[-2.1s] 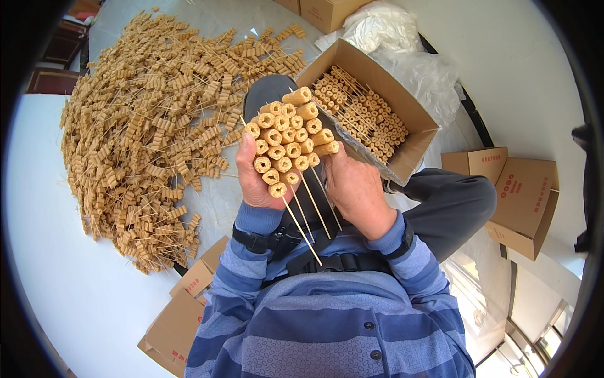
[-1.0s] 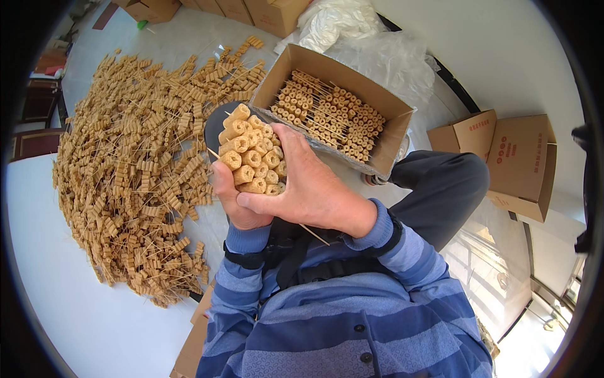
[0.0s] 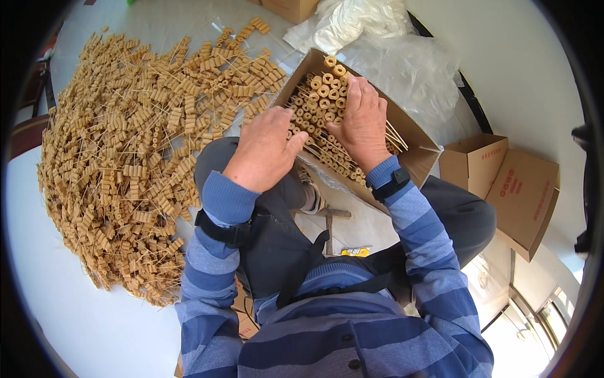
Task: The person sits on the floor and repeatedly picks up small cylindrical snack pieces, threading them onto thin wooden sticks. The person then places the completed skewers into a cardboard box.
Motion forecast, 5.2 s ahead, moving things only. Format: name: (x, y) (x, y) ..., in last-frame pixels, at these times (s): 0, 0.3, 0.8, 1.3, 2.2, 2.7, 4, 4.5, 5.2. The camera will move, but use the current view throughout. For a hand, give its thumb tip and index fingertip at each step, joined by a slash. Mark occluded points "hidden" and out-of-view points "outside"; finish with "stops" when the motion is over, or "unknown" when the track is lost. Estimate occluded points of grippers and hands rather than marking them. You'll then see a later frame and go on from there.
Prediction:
bunch of snack skewers: (332, 93) (322, 92) (316, 95) (314, 92) (330, 95) (331, 97) hidden hidden hidden
left hand: (303, 135)/(287, 111) (299, 151)/(286, 146) (303, 152)/(294, 142) (311, 140)/(305, 121) (317, 101)/(319, 75) (313, 104)/(320, 80) (220, 233)/(221, 231) (180, 266)/(184, 276) (176, 282)/(171, 298)
right hand: (331, 122)/(353, 75) (329, 119)/(339, 75) (326, 113)/(330, 75) (327, 109)/(331, 76) (345, 117)/(352, 106) (352, 113)/(359, 115) (367, 127)/(366, 122) (344, 128)/(344, 121) (352, 137)/(351, 130)

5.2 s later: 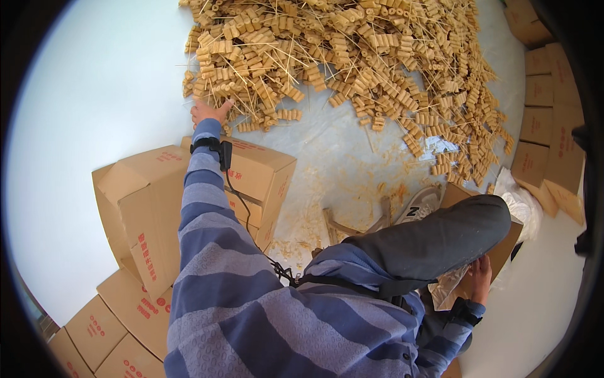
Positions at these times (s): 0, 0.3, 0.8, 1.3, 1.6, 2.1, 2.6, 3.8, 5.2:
bunch of snack skewers: hidden hidden hidden (234, 85) (256, 86) (305, 81) (376, 86) (521, 270) (496, 286)
left hand: (231, 102)/(197, 101) (227, 104)/(197, 95) (233, 100)/(207, 98) (239, 98)/(229, 107) (265, 116)/(263, 111) (336, 103)/(340, 108) (384, 116)/(389, 112) (495, 272)/(487, 256) (480, 307)/(473, 284)
right hand: (476, 258)/(476, 253) (474, 263)/(475, 258) (474, 262)/(477, 256) (466, 266)/(472, 261) (466, 264)/(472, 259) (461, 271)/(466, 266) (474, 272)/(476, 266) (502, 292)/(504, 270) (462, 312)/(444, 314)

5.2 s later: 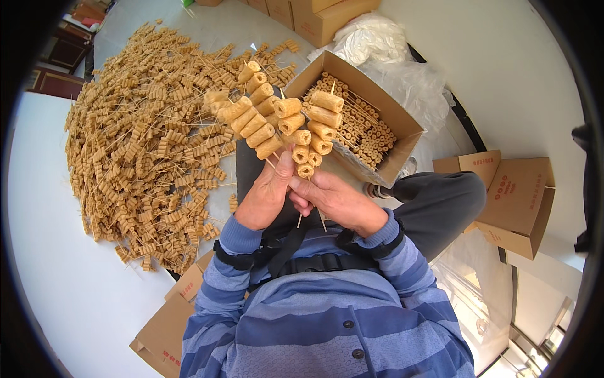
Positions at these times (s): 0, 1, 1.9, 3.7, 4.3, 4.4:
bunch of snack skewers: (283, 123) (294, 126) (297, 120) (272, 137) (276, 124) (276, 124)
left hand: (287, 154)/(299, 149) (224, 125)/(231, 111) (234, 137)/(246, 117) (218, 141)/(246, 112) (250, 139)/(246, 107) (249, 140)/(247, 108)
right hand: (294, 179)/(298, 202) (312, 173)/(303, 185) (318, 158)/(307, 167) (320, 177)/(306, 190) (284, 167)/(300, 171) (285, 167)/(299, 171)

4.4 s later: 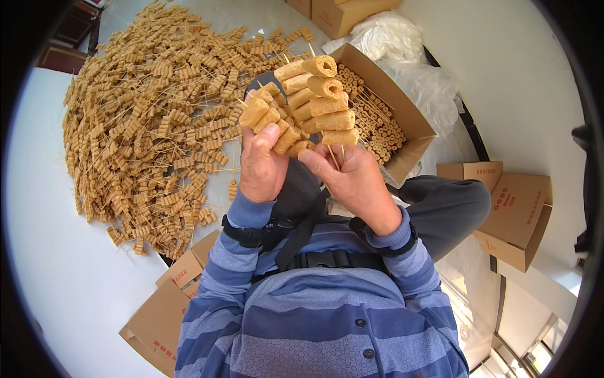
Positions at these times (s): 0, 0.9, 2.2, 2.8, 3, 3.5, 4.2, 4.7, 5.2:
bunch of snack skewers: (299, 112) (301, 123) (297, 137) (323, 98) (396, 103) (379, 155) (369, 156) hidden hidden
left hand: (270, 125)/(267, 91) (249, 137)/(284, 100) (258, 140)/(299, 105) (304, 102)/(332, 69) (380, 127)/(403, 70) (365, 165)/(392, 150) (364, 153)/(377, 148) (389, 135)/(396, 107) (165, 198)/(170, 199)
right hand: (305, 158)/(317, 163) (336, 151)/(320, 177) (322, 168)/(326, 180) (356, 204)/(352, 185) (432, 176)/(423, 168) (447, 171)/(441, 167) (439, 175)/(436, 172) (427, 155)/(421, 155) (383, 137)/(378, 139)

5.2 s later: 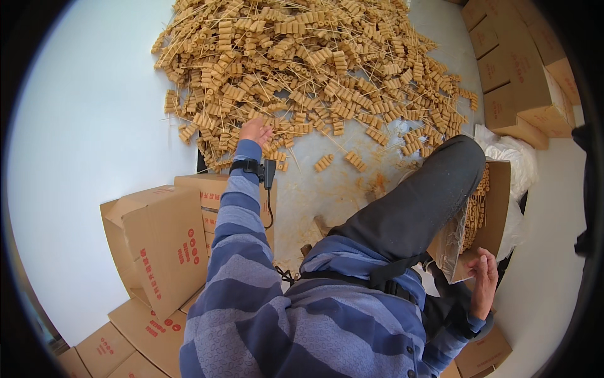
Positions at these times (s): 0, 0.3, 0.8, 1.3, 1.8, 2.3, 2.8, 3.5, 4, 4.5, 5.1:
bunch of snack skewers: hidden hidden hidden hidden (282, 70) (307, 61) (451, 159) (491, 227) (496, 232) (498, 230) (489, 218)
left hand: (259, 114)/(260, 117) (253, 101)/(251, 107) (270, 79)/(273, 87) (285, 79)/(284, 91) (288, 79)/(292, 86) (336, 84)/(343, 99) (426, 244)/(409, 252) (498, 195)/(491, 172) (498, 192)/(506, 189) (499, 219)/(503, 212) (494, 195)/(498, 188)
right hand: (485, 256)/(479, 250) (478, 245)/(471, 243) (469, 232)/(463, 232) (466, 234)/(460, 235) (465, 236)/(460, 236) (469, 229)/(463, 224) (429, 216)/(406, 203) (470, 252)/(448, 244) (475, 256)/(454, 254) (477, 250)/(463, 244) (472, 242)/(468, 234)

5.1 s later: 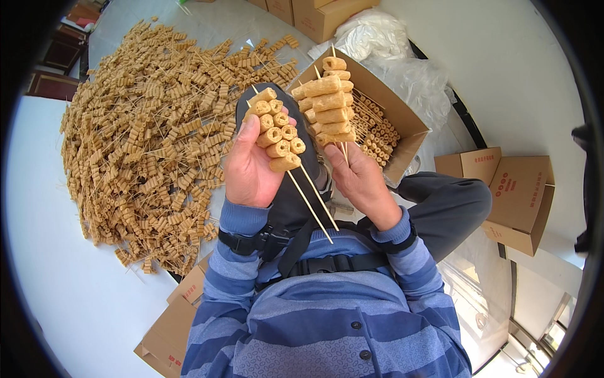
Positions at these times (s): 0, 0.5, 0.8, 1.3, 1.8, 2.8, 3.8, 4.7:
bunch of snack skewers: (304, 121) (310, 124) (307, 125) (285, 123) (293, 130) (301, 138) (316, 138) (341, 134)
left hand: (246, 117)/(268, 99) (260, 120)/(291, 104) (242, 118)/(275, 104) (230, 115)/(262, 103) (239, 128)/(278, 103) (259, 134)/(292, 111) (283, 123)/(327, 109) (327, 144)/(333, 118)
right hand: (327, 151)/(324, 148) (323, 160)/(326, 187) (330, 154)/(317, 160) (363, 148)/(349, 159) (339, 162)/(326, 172) (335, 166)/(342, 162) (349, 171)/(346, 162) (337, 168)/(363, 127)

